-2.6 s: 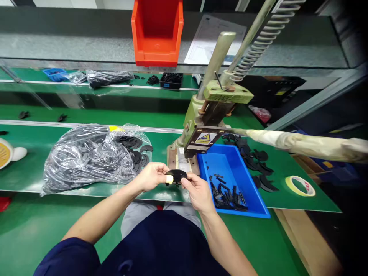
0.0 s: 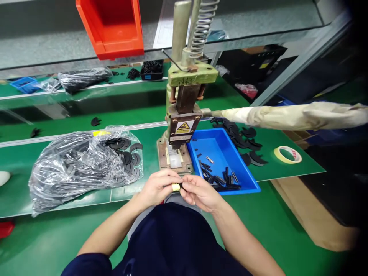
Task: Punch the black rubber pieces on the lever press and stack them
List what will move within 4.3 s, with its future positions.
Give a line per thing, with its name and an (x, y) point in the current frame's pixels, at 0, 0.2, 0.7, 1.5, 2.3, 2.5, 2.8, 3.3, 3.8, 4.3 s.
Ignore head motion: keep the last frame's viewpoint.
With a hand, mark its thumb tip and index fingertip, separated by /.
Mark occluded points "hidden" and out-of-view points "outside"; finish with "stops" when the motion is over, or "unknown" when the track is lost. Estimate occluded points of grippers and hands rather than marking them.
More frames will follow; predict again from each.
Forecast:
tape-wrapped press lever: (287, 116) (287, 116) (287, 116) (287, 116) (287, 116) (287, 116) (287, 116) (285, 113) (219, 152) (219, 152)
small black plastic strip: (181, 184) (177, 179) (174, 179) (178, 180) (170, 158) (167, 151) (170, 149) (172, 151) (171, 152) hidden
left hand: (179, 185)/(186, 183) (173, 180)/(177, 177) (168, 183)/(172, 182) (171, 184)/(175, 182) (166, 161)/(167, 162) (166, 153)/(167, 154) (165, 155)/(172, 154) (164, 156)/(173, 154) (164, 158)/(173, 155) (133, 149)/(136, 146)
right hand: (181, 181)/(181, 185) (180, 184)/(177, 179) (178, 184)/(176, 180) (179, 183)/(178, 179) (191, 173)/(191, 179) (202, 175)/(201, 182) (209, 173)/(208, 180) (332, 144)/(313, 95) (224, 181)/(224, 188) (222, 181)/(223, 189)

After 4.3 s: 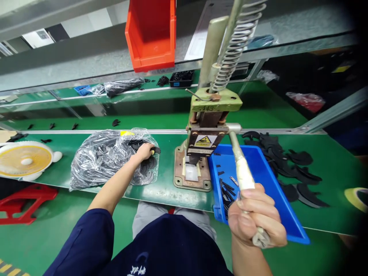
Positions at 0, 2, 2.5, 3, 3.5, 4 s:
curved black rubber piece: (156, 150) (194, 165) (195, 164) (187, 165) (180, 166) (179, 163)
left hand: (151, 151)/(155, 149) (185, 164)/(183, 162) (184, 164)/(183, 159) (186, 161)/(184, 158) (179, 158)/(176, 158) (150, 152)/(154, 150)

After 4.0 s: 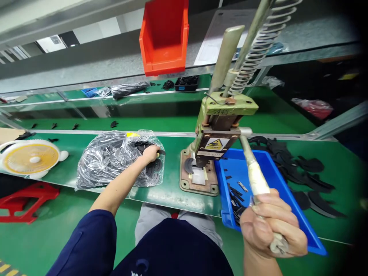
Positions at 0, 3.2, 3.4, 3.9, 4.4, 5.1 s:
tape-wrapped press lever: (257, 178) (238, 175) (245, 173) (326, 148) stops
curved black rubber piece: (160, 153) (197, 169) (195, 169) (189, 170) (187, 194) (164, 143)
left hand: (156, 154)/(159, 152) (195, 163)/(192, 158) (192, 166)/(188, 162) (192, 169)/(186, 164) (182, 193)/(191, 188) (162, 150)/(160, 148)
right hand: (255, 215)/(262, 228) (251, 219)/(259, 227) (257, 218)/(269, 225) (273, 177)/(315, 155) (191, 193)/(187, 193) (196, 186)/(193, 183)

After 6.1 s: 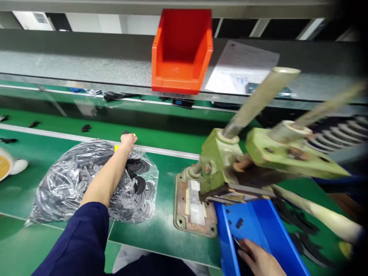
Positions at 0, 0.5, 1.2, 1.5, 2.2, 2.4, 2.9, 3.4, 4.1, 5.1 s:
tape-wrapped press lever: (322, 215) (322, 215) (322, 215) (322, 215) (322, 215) (322, 215) (322, 215) (322, 215) (279, 240) (267, 231)
small black plastic strip: hidden (251, 249) outside outside (219, 264) (219, 257) (200, 213) (194, 194) (194, 197) hidden
left hand: (134, 135)/(132, 132) (159, 166)/(155, 157) (221, 275)/outside (213, 275)/(221, 273) (211, 261)/(207, 249) (209, 257)/(207, 241) (196, 214)/(195, 215) (188, 199)/(195, 200) (185, 201)/(195, 202) (156, 197)/(157, 193)
right hand: (239, 246)/(235, 247) (249, 249)/(250, 253) outside/(219, 265) outside/(222, 273) (218, 264)/(212, 256) (217, 259)/(212, 250) (228, 255)/(221, 239) (270, 263)/(261, 249) outside outside

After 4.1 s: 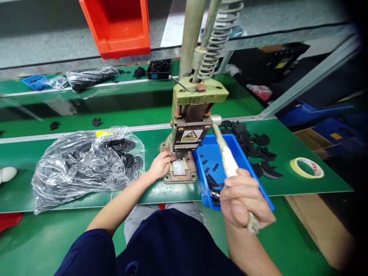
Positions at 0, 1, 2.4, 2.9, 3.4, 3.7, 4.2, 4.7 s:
curved black rubber piece: hidden (143, 160) (173, 163) (173, 164) (170, 162) (166, 161) stops
left hand: (167, 162)/(176, 160) (143, 166)/(145, 163) (172, 159)/(167, 159) (172, 159)/(168, 157) (171, 155)/(165, 156) (131, 154)/(133, 151) (127, 158)/(132, 156) (131, 155)/(136, 155)
right hand: (238, 201)/(233, 206) (229, 201)/(229, 209) unknown

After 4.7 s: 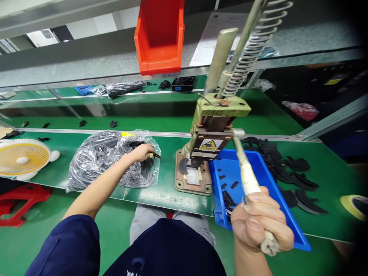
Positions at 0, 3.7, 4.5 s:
tape-wrapped press lever: (248, 176) (302, 150) (302, 150)
curved black rubber piece: (155, 155) (177, 182) (179, 183)
left hand: (150, 155)/(154, 157) (179, 183)/(180, 174) (176, 187)/(176, 182)

